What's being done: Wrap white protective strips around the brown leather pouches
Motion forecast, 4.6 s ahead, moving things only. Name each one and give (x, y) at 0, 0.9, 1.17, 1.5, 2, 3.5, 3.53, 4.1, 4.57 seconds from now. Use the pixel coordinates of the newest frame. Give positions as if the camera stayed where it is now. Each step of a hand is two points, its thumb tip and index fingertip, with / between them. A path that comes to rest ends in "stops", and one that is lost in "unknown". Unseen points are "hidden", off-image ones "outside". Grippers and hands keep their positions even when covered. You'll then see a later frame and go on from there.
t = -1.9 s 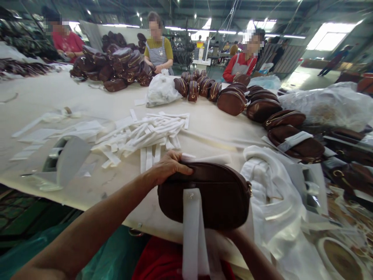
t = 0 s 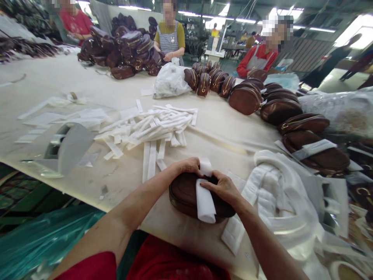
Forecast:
folded white protective strip: (205, 201) (206, 207) (206, 208) (205, 207) (201, 209) (204, 208) (204, 208) (202, 207) (201, 206)
left hand: (204, 178)/(203, 174) (195, 213)/(205, 191) (195, 210)/(203, 192) (195, 209)/(204, 195) (190, 209)/(201, 202) (191, 208)/(200, 200) (192, 207)/(200, 200) (188, 205)/(201, 195) (191, 210)/(202, 201)
right hand: (201, 182)/(205, 179) (206, 186)/(203, 185) (213, 202)/(206, 196) (219, 219)/(202, 196) (210, 214)/(199, 205) (210, 214)/(199, 203) (211, 213)/(199, 203) (206, 213)/(196, 201) (207, 214)/(197, 200)

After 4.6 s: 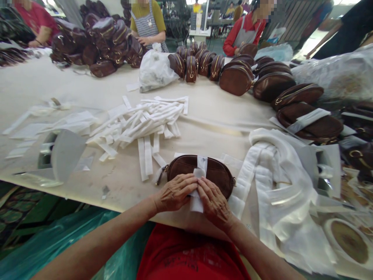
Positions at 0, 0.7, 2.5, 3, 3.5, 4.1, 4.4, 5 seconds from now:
folded white protective strip: (198, 191) (199, 192) (203, 192) (202, 190) (200, 190) (198, 183) (198, 182) (200, 181)
long white protective strip: hidden hidden outside (204, 198) hidden hidden hidden hidden
left hand: (190, 196)/(199, 186) (198, 189)/(203, 188) (192, 194)/(209, 190) (192, 193)/(205, 187) (190, 195)/(202, 189) (190, 203)/(202, 190) (198, 207)/(200, 193) (200, 203)/(203, 196)
right hand: (206, 197)/(195, 186) (208, 200)/(196, 194) (302, 277)/(292, 263) (196, 201)/(193, 204) (205, 210)/(203, 213) (200, 204)/(200, 188) (202, 202)/(199, 190) (202, 200)/(200, 193)

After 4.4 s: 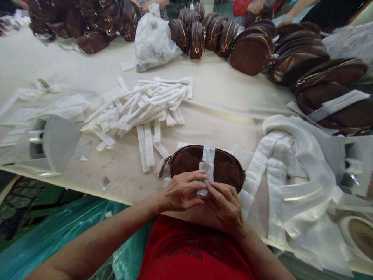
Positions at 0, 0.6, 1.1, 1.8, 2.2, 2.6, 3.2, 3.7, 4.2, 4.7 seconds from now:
left hand: (205, 203)/(208, 189) (207, 200)/(210, 192) (209, 192)/(212, 184) (211, 195)/(210, 189) (209, 194)/(209, 190) (209, 193)/(209, 190) (205, 195)/(209, 189) (195, 202)/(205, 197) (210, 182)/(212, 177) (207, 182)/(214, 169)
right hand: (209, 197)/(206, 185) (209, 194)/(208, 188) (210, 194)/(207, 193) (216, 214)/(210, 202) (205, 225)/(195, 219) (215, 239)/(202, 231) (217, 220)/(203, 214) (208, 166)/(207, 171) (210, 163)/(210, 171) (212, 160)/(211, 167)

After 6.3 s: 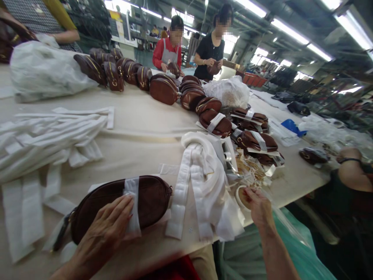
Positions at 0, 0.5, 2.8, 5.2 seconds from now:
brown leather pouch: (121, 208) (137, 204) (120, 209) (265, 129)
left hand: (128, 216)/(137, 201) (126, 217)/(136, 202) (125, 219)/(130, 209) unknown
right hand: (246, 189)/(244, 190) (229, 200)/(231, 200) (169, 204)/(161, 198) (198, 108)/(200, 105)

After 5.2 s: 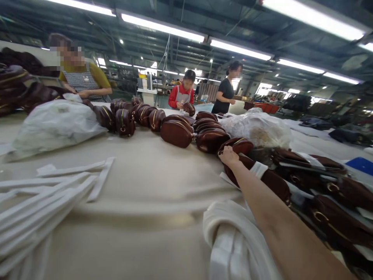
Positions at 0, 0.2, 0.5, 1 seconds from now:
brown leather pouch: (236, 148) (235, 148) (224, 152) hidden
right hand: (220, 154)/(222, 150) (221, 156)/(220, 153) (214, 157)/(213, 156) unknown

